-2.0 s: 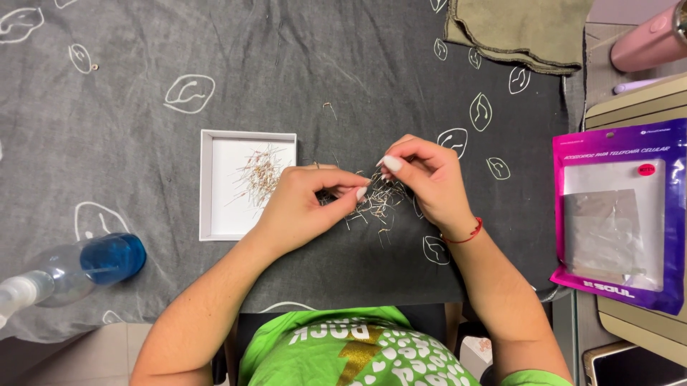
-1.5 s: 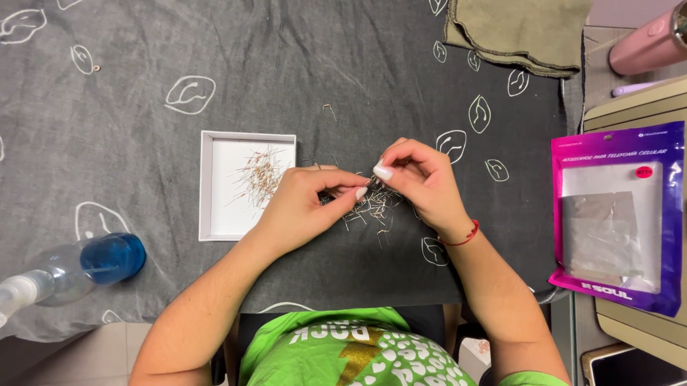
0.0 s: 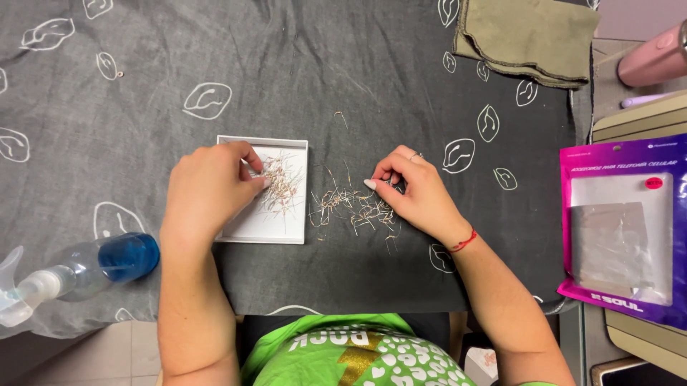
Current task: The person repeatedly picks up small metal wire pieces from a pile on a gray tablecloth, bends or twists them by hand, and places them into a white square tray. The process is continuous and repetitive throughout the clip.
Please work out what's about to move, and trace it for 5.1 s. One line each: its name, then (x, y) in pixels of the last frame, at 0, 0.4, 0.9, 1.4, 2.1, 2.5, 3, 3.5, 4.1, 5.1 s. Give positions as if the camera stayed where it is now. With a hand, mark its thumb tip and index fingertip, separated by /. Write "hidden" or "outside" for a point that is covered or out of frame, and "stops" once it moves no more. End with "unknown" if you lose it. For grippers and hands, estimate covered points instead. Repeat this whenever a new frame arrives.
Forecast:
small tangle of metal wires: (367, 181) (368, 177) (371, 172) (373, 176) (374, 188) (376, 192) (374, 197) (378, 197) (374, 196) (365, 197)
left hand: (262, 184)/(257, 174) (277, 179)/(279, 172) (277, 202)/(266, 168) (371, 197)/(365, 172) (365, 198)/(377, 174) (367, 205)/(375, 175) (371, 213)/(374, 180) (368, 205)/(369, 178) (361, 189)/(358, 172) (361, 187)/(334, 188)
right hand: (372, 185)/(376, 179) (374, 179)/(378, 178) (379, 175)/(383, 173) (379, 177)/(381, 170) (378, 181)/(377, 177) (381, 184)/(374, 185) (381, 191)/(374, 193) (388, 189)/(378, 191) (383, 194)/(379, 195) (371, 205)/(369, 203)

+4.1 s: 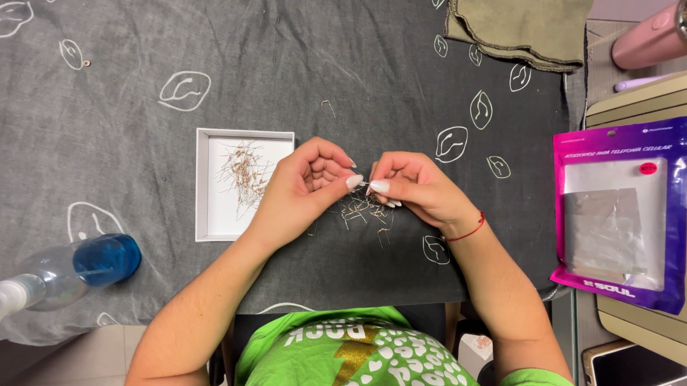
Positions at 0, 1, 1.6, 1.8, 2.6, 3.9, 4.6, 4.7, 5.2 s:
small tangle of metal wires: (366, 188) (357, 189) (357, 189) (356, 195) (350, 198) (355, 188) stops
left hand: (352, 181)/(348, 163) (352, 178)/(324, 180) (349, 173)/(327, 171) (347, 170)/(329, 168) (347, 171)/(324, 179) (346, 171)/(329, 172) (352, 180)/(348, 154) (353, 181)/(354, 162) (353, 180)/(356, 164)
right hand: (375, 186)/(370, 187) (363, 196)/(361, 194) (369, 187)/(358, 193) (367, 198)/(356, 193) (359, 203)/(352, 198) (365, 187)/(352, 193) (361, 190)/(354, 181) stops

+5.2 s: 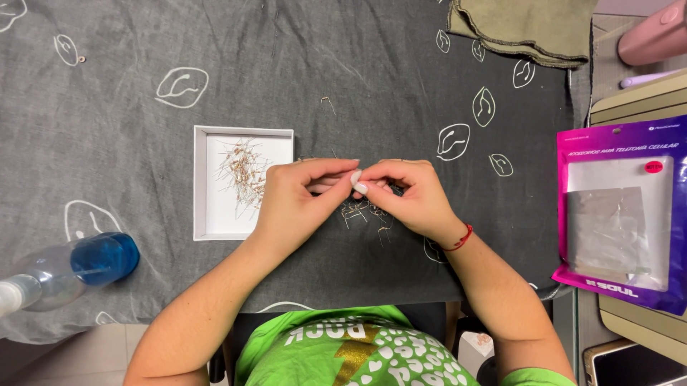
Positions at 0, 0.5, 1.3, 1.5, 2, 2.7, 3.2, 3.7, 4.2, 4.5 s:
pile of small metal wire pieces: (362, 212) (362, 212) (362, 212) (362, 212) (362, 212) (349, 225) (415, 230) (452, 266) (443, 269) (443, 269)
small tangle of metal wires: (355, 181) (353, 179) (383, 142) (391, 136) (391, 131) hidden hidden hidden hidden hidden
thin metal wire piece: (357, 173) (357, 168) (284, 152) (278, 160) hidden hidden hidden hidden hidden hidden
left hand: (354, 179)/(357, 163) (351, 175)/(356, 161) (272, 155)/(282, 146) (268, 164)/(273, 160) (274, 162)/(268, 150) (311, 230)/(314, 199) (308, 234)/(314, 211) (311, 236)/(320, 221) (314, 238)/(322, 227) (319, 242)/(325, 234)
right hand: (358, 187)/(354, 181) (359, 187)/(353, 181) (391, 150)/(387, 140) (397, 145)/(394, 135) (398, 139)/(393, 130) (337, 224)/(335, 184) (344, 214)/(334, 199) (336, 244)/(336, 215) (334, 227)/(338, 221) (342, 220)/(337, 221)

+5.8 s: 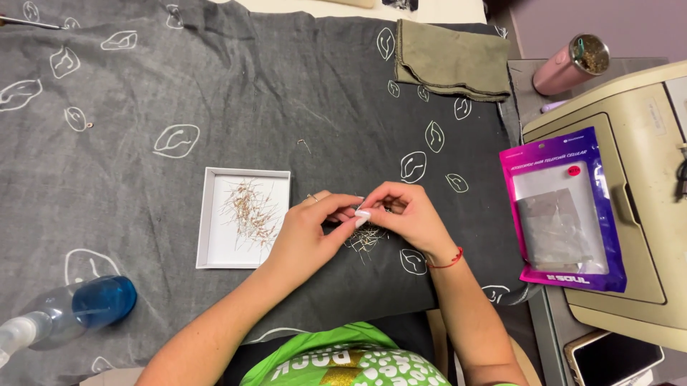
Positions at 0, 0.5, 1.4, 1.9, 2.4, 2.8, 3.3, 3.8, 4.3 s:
small tangle of metal wires: (360, 211) (356, 217) (350, 209) (347, 207) (346, 210) (350, 214) (352, 214) (353, 215) (345, 219)
left hand: (359, 222)/(362, 202) (355, 218)/(353, 216) (333, 196)/(337, 198) (343, 199)/(343, 199) (342, 201)/(343, 199) (348, 208)/(352, 195) (348, 212)/(356, 199) (346, 216)/(347, 187) (343, 209)/(343, 182)
right hand: (360, 214)/(361, 205) (353, 226)/(354, 220) (356, 214)/(360, 209) (350, 211)/(349, 204) (349, 215)/(345, 213) (349, 217)/(348, 217) (350, 218)/(351, 220) (348, 222)/(351, 225) (343, 227)/(343, 220)

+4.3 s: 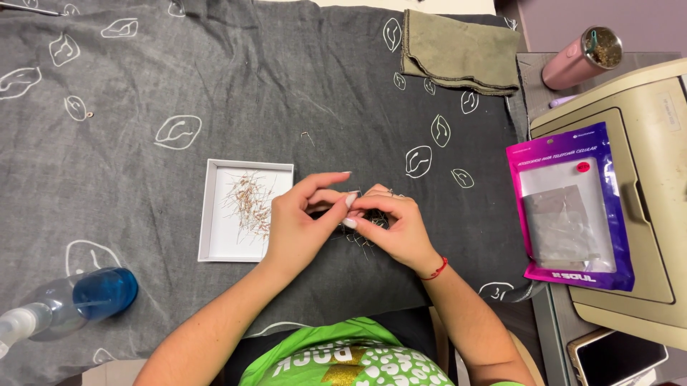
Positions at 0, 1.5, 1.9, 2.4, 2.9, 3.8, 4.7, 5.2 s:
small tangle of metal wires: (350, 211) (348, 203) (346, 209) (344, 213) (347, 206) (363, 188) (363, 188) (357, 197)
left hand: (348, 202)/(349, 174) (342, 185)/(334, 158) (348, 196)/(348, 175) (348, 196)/(352, 183) (273, 186)/(284, 160) (315, 224)/(320, 217) (326, 223)/(320, 221) (344, 225)/(334, 224)
right hand: (348, 219)/(348, 212) (352, 211)/(355, 204) (350, 217)/(351, 209) (347, 222)/(347, 213) (353, 214)/(351, 206) (367, 194)/(367, 187) (367, 194)/(366, 188) (367, 199)/(358, 196)

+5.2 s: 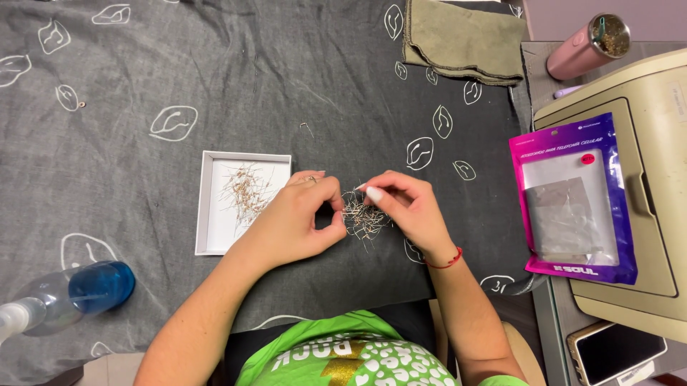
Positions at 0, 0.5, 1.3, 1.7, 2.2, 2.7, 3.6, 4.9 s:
left hand: (345, 217)/(336, 216) (348, 204)/(346, 205) (348, 194)/(350, 177) (351, 197)/(358, 189) (354, 205)/(355, 191) (355, 208)/(362, 199) (354, 198)/(369, 193) (263, 202)/(264, 194)
right hand: (369, 191)/(360, 188) (359, 199)/(361, 198) (357, 198)/(358, 200) (357, 200)/(358, 204) (369, 189)/(373, 202) (376, 180)/(374, 190) (377, 182)/(375, 186) (362, 207)/(366, 197)

